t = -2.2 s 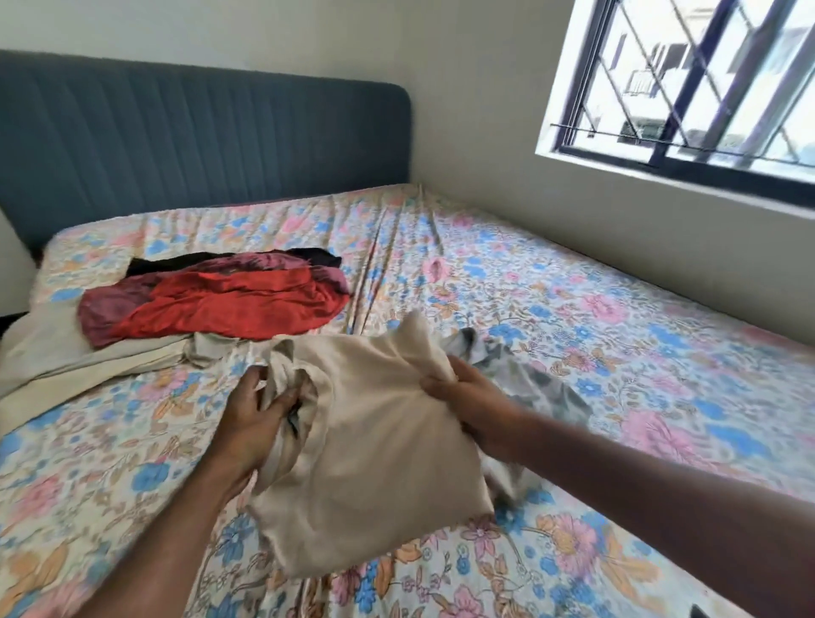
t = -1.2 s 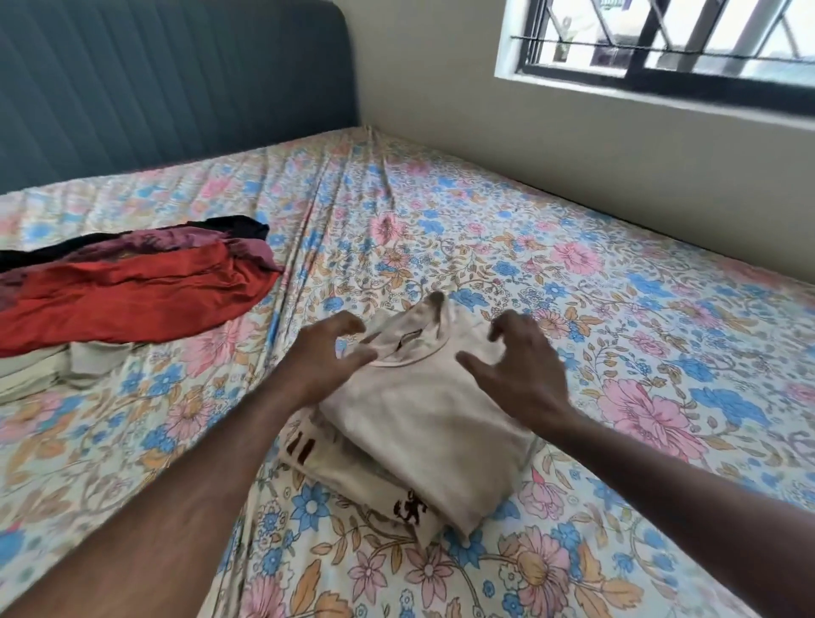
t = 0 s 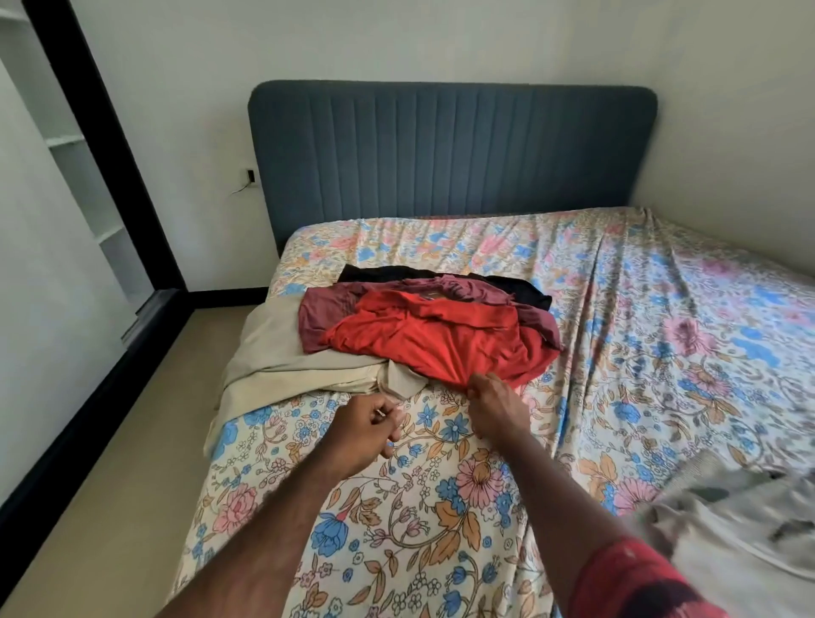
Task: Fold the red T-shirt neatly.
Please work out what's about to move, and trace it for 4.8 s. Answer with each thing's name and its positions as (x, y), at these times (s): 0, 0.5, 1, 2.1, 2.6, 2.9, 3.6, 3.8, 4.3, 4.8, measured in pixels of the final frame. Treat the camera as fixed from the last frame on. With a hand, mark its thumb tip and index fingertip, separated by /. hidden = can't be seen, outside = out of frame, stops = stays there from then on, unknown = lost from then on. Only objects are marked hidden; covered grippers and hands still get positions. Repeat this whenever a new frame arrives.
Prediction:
red T-shirt: (439, 338) (435, 492) (360, 595) outside outside outside outside outside outside outside
left hand: (398, 412)/(398, 421) (405, 511)/(369, 489) outside outside outside outside outside outside outside outside
right hand: (476, 386)/(469, 391) outside (433, 599)/(449, 534) outside outside outside outside outside outside outside

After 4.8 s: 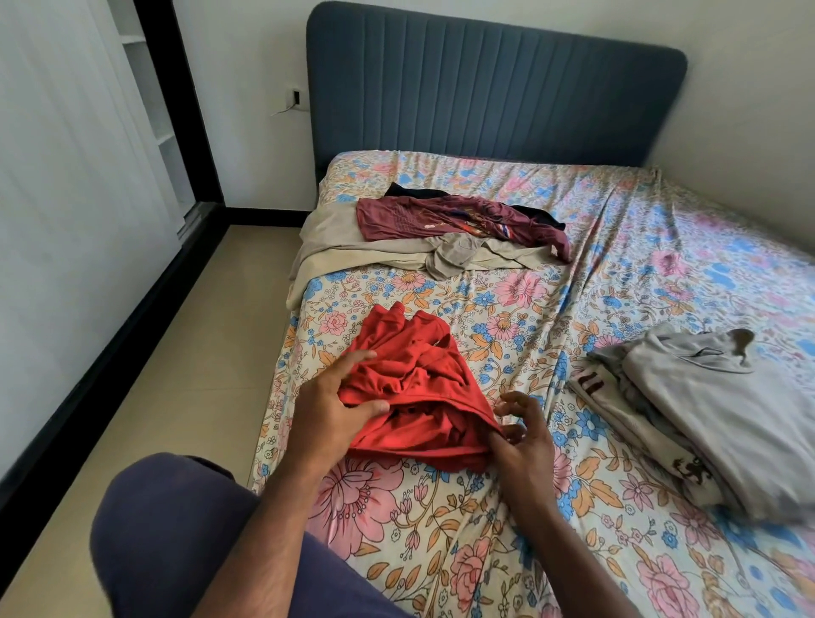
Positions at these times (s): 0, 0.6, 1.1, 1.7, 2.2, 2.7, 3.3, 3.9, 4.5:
red T-shirt: (414, 389) (412, 392) (396, 384) (318, 342) (311, 106) (304, 63) (397, 4) (393, 34) outside
left hand: (392, 410)/(378, 361) (351, 362)/(335, 403) (433, 413)/(425, 435) (305, 200)/(302, 204) outside outside outside outside outside
right hand: (485, 426)/(490, 408) (490, 417)/(483, 436) (424, 448)/(416, 449) (380, 214)/(397, 229) outside outside outside outside outside

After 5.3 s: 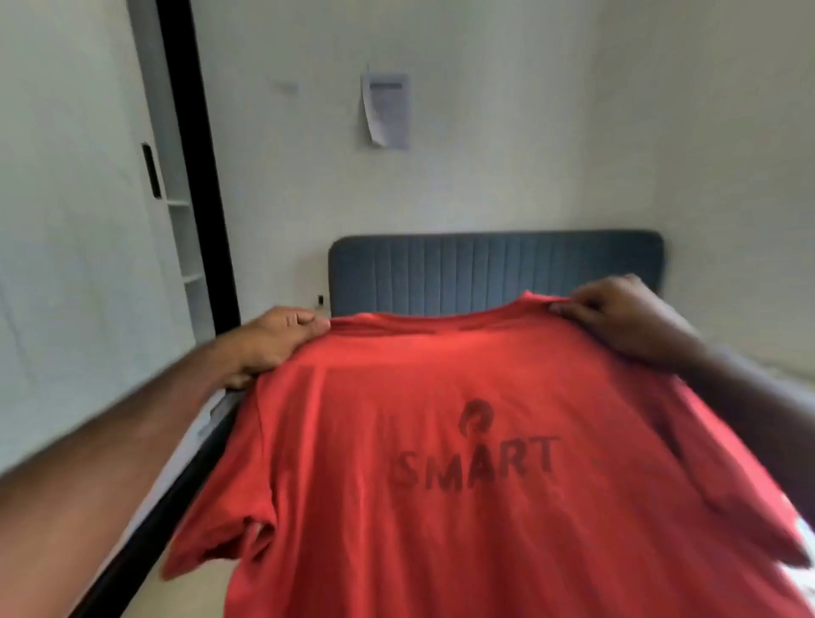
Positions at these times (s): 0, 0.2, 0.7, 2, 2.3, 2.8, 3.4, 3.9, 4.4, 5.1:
red T-shirt: (478, 491) (461, 544) (458, 540) (451, 554) (454, 588) (453, 605) (452, 610) outside (447, 597) (434, 557)
left hand: (331, 337)/(331, 357) (355, 425)/(347, 440) (373, 415)/(369, 424) (299, 476)/(279, 473) (334, 536)/(318, 566) outside outside outside (298, 554)/(285, 581) (273, 519)/(258, 520)
right hand: (547, 310)/(582, 343) (508, 412)/(530, 430) (488, 409)/(503, 415) (589, 439)/(600, 435) (552, 529)/(577, 547) outside outside outside (336, 589)/(357, 591) (300, 584)/(325, 578)

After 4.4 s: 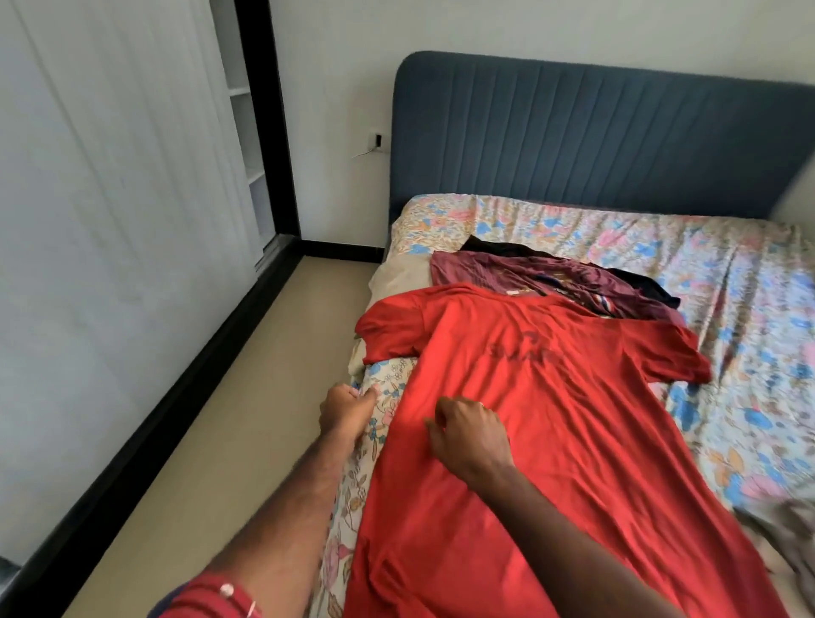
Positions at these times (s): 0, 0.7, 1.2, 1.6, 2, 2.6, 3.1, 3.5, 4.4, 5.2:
red T-shirt: (535, 440) (520, 404) (528, 392) (521, 392) (541, 390) (546, 427) (543, 421) (559, 442) (585, 463) (558, 439)
left hand: (377, 380)/(362, 399) (347, 348)/(331, 346) (406, 418)/(386, 433) (391, 407)/(391, 411) (476, 390)/(476, 393) (504, 461)/(484, 445) (514, 463)/(503, 439) (505, 491)/(483, 469) outside/(587, 579) (727, 519)/(665, 517)
right hand: (422, 414)/(440, 419) (382, 404)/(406, 403) (361, 360)/(369, 322) (378, 320)/(378, 319) (497, 277)/(483, 284) (523, 340)/(517, 327) (541, 312)/(542, 291) (540, 359)/(544, 350) (592, 522)/(581, 500) (675, 374)/(690, 355)

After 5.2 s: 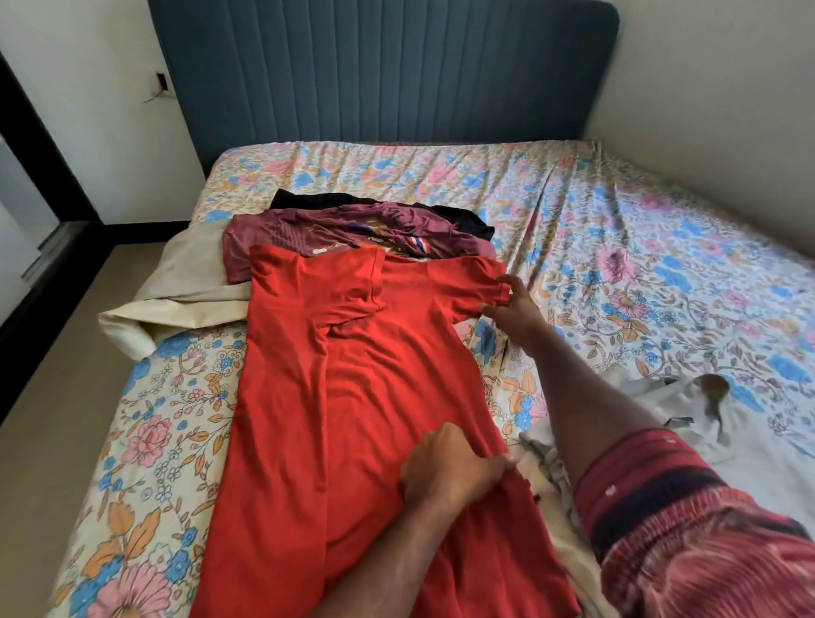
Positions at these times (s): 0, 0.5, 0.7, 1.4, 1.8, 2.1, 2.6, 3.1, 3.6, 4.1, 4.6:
red T-shirt: (369, 408) (354, 416) (349, 406) (301, 432) (288, 450) (291, 448) (299, 449) (280, 477) (291, 470) (277, 529) (294, 483)
left hand: (507, 454)/(462, 465) (460, 445)/(457, 462) (436, 435)/(431, 448) (335, 481)/(333, 468) (317, 496)/(314, 510) (318, 549)/(299, 540) (297, 541)/(297, 543) outside outside/(228, 596) outside (172, 580)/outside
right hand: (477, 308)/(491, 286) (493, 288)/(485, 267) (459, 247)/(451, 229) (344, 470)/(367, 464) (321, 611)/(328, 610) (337, 447)/(336, 458) (313, 369)/(315, 372) (355, 607)/(371, 597) (398, 582)/(351, 528) outside (384, 557)/(388, 578)

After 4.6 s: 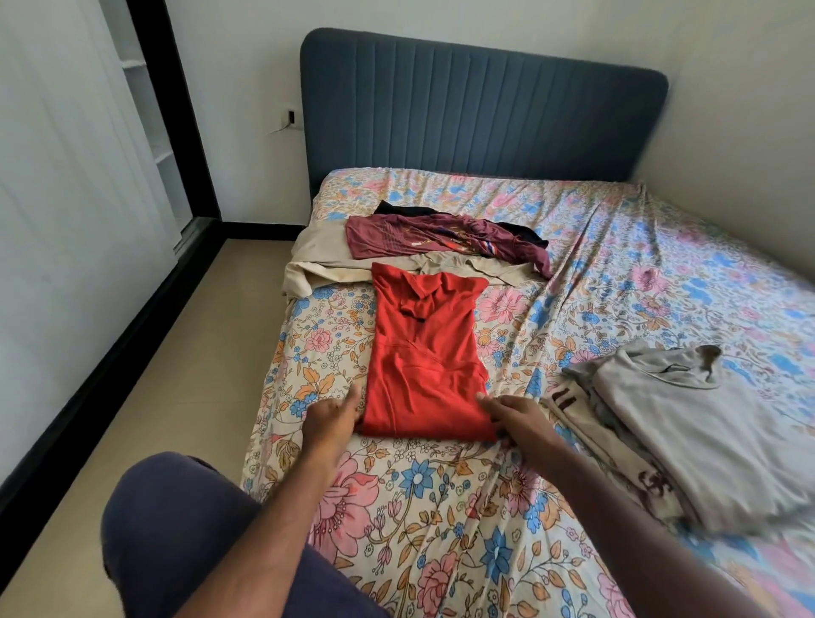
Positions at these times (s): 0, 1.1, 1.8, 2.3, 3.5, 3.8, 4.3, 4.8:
red T-shirt: (427, 357) (429, 375) (442, 409) (434, 385) (401, 434) (396, 436) (408, 437) (398, 426)
left hand: (365, 389)/(361, 418) (379, 449)/(390, 414) (389, 375)/(398, 380) (394, 335)/(363, 346) (276, 388)/(295, 418) (339, 389)/(306, 391) (348, 383)/(337, 381) (324, 363)/(309, 355)
right hand: (481, 398)/(478, 419) (479, 457)/(465, 427) (506, 375)/(507, 388) (479, 346)/(500, 367) (310, 423)/(311, 415) (435, 363)/(438, 368) (438, 367)/(441, 368) (437, 341)/(437, 340)

